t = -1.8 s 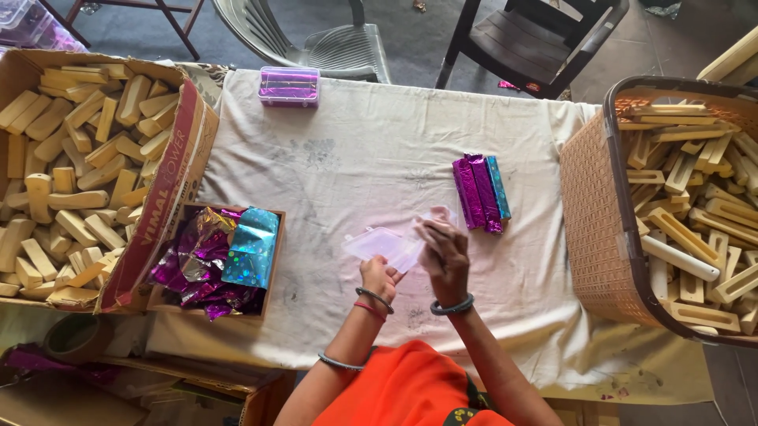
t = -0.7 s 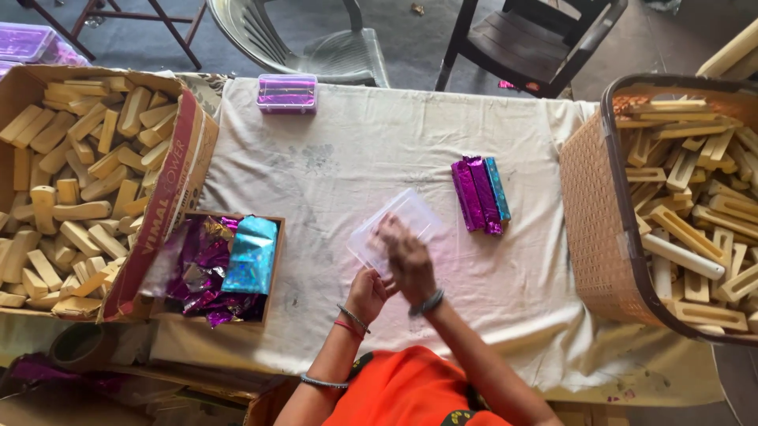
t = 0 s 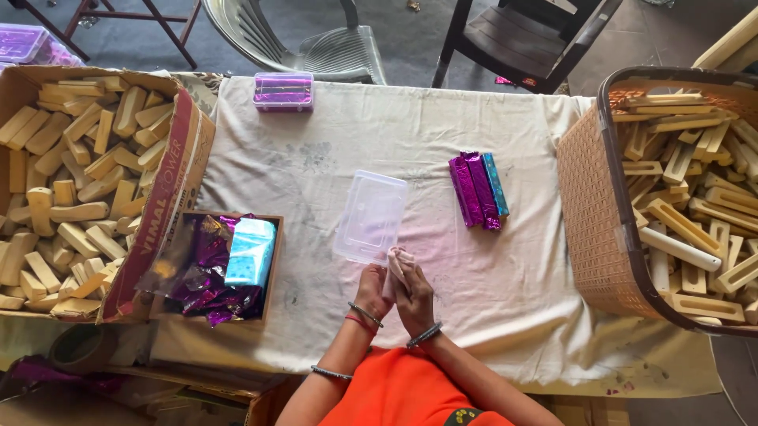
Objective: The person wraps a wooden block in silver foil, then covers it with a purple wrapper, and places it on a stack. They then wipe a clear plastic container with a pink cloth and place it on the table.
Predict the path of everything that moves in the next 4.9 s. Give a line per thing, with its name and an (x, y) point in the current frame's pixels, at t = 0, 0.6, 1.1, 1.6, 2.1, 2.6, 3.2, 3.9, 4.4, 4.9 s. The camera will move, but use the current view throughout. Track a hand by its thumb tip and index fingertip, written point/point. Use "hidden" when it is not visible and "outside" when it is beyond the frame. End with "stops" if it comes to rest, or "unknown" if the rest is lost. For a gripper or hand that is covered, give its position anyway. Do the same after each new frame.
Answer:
clear plastic container: (372, 217) (422, 252) (415, 249) (419, 252) (415, 255) (422, 244) (422, 244) (417, 255) (428, 250) (431, 247)
pink cloth: (398, 267) (489, 230) (469, 219) (401, 258) (449, 229) (484, 228) (405, 240) (448, 239) (448, 237) (459, 227)
left hand: (384, 253)/(397, 246) (381, 250)/(391, 234) (408, 286)/(388, 245) (404, 283)/(370, 250) (403, 283)/(375, 255) (400, 264)/(395, 236) (401, 269)/(393, 248) (432, 278)/(429, 239) (435, 261)/(427, 237) (433, 257)/(422, 238)
right hand: (400, 275)/(400, 253) (495, 221)/(499, 218) (467, 215)/(473, 211) (401, 269)/(392, 253) (442, 233)/(455, 230) (479, 230)/(479, 231) (402, 251)/(401, 235) (448, 244)/(454, 232) (451, 242)/(454, 228) (448, 233)/(447, 220)

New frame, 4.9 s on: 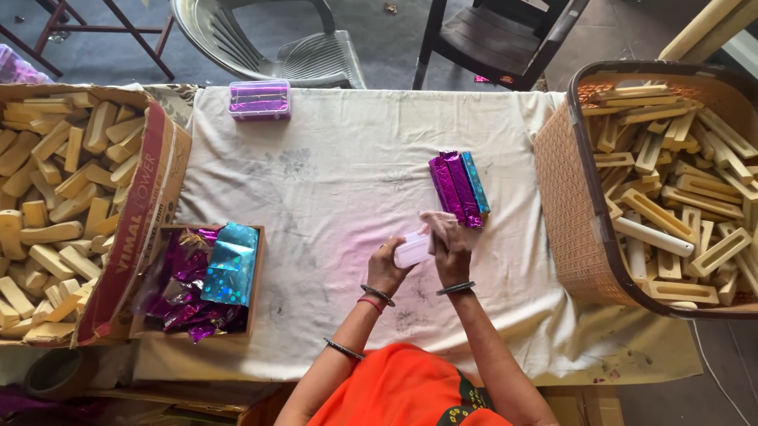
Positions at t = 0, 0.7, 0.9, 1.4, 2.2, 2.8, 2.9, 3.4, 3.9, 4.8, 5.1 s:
clear plastic container: (415, 248) (407, 246) (395, 256) (393, 262) (389, 256) (387, 260) (385, 258) (392, 256) (384, 259) (390, 252) (390, 258)
pink cloth: (439, 226) (444, 222) (408, 240) (408, 242) (425, 225) (402, 229) (404, 223) (383, 280) (407, 230) (379, 271) (410, 273)
left hand: (418, 258)/(405, 240) (399, 268)/(388, 240) (394, 272)/(383, 252) (390, 278)/(382, 257) (374, 269)/(345, 259) (374, 275)/(357, 256) (367, 271)/(356, 255) (355, 260)/(358, 254) stops
right hand: (429, 233)/(427, 220) (445, 221)/(441, 216) (414, 242)/(403, 240) (404, 245)/(397, 247) (426, 230)/(425, 219) (395, 238)/(387, 237) (402, 234)/(394, 227) (386, 286)/(376, 281) (408, 239)/(398, 227) (374, 282)/(364, 275) (411, 278)/(403, 275)

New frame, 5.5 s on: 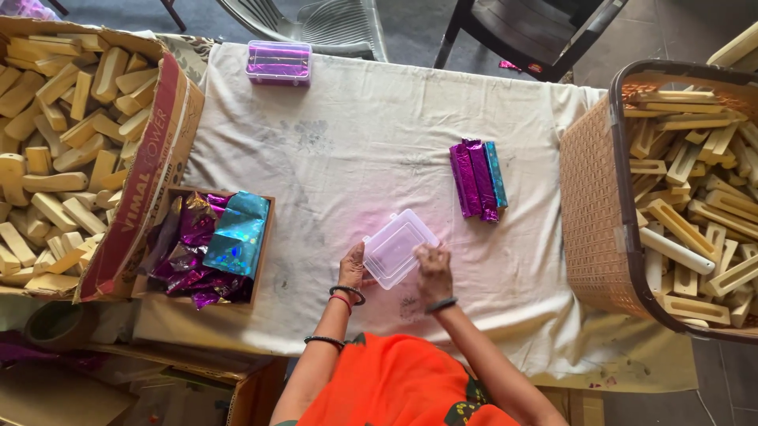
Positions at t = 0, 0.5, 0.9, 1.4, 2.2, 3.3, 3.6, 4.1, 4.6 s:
clear plastic container: (399, 248) (397, 248) (401, 256) (407, 269) (384, 232) (410, 258) (406, 275) (389, 236) (397, 256)
pink cloth: (429, 253) (433, 243) (416, 300) (439, 233) (424, 289) (451, 276) (452, 309) (449, 278) (433, 212)
left hand: (361, 240)/(368, 240) (361, 240)/(368, 240) (374, 251)/(363, 239) (374, 247)/(386, 246) (354, 247)/(372, 242) (376, 249)/(393, 247) (373, 235)/(377, 236) (364, 236)/(376, 233) (374, 251)/(388, 248)
right hand: (427, 261)/(415, 250) (428, 253)/(420, 249) (419, 278)/(417, 273) (449, 232)/(430, 226) (422, 261)/(417, 264) (455, 224)/(444, 212) (437, 272)/(436, 244) (461, 264)/(449, 254) (432, 235)/(435, 212)

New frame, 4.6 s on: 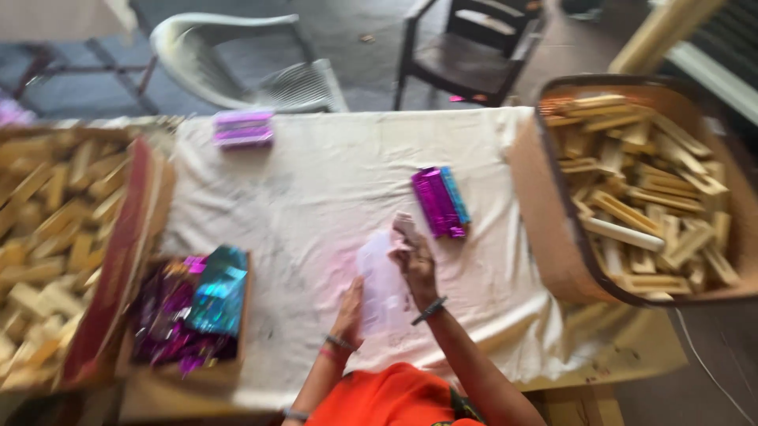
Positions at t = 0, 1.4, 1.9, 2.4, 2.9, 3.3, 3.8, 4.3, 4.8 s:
pink cloth: (405, 234) (402, 249) (394, 266) (354, 269) (383, 256) (374, 258) (387, 282) (412, 265) (390, 254)
left hand: (358, 279)/(373, 276) (372, 304)/(349, 273) (377, 308)/(335, 271) (370, 312)/(337, 269) stops
right hand: (407, 255)/(407, 234) (406, 254)/(402, 249) (404, 275)/(390, 271) (359, 286)/(349, 279) (388, 264)/(374, 260) (378, 262)/(370, 260) (395, 298)/(383, 287) (412, 271)/(413, 260) (389, 258)/(386, 260)

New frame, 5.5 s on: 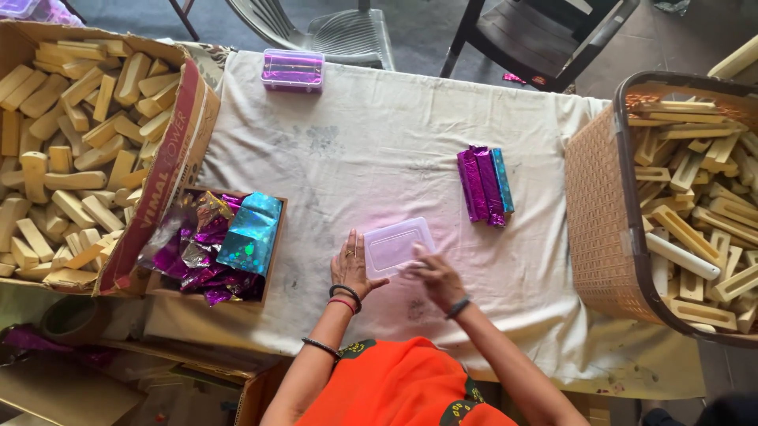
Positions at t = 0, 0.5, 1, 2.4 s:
clear plastic container: (398, 248) (417, 229) (426, 237) (434, 257)
pink cloth: (413, 265) (481, 291) (424, 227) (449, 232)
left hand: (387, 283)/(359, 232) (407, 265)/(395, 230) (398, 250)/(425, 255) (396, 236)/(408, 233)
right hand: (423, 270)/(411, 267) (491, 282)/(491, 271) (421, 249)/(420, 229) (451, 234)/(449, 222)

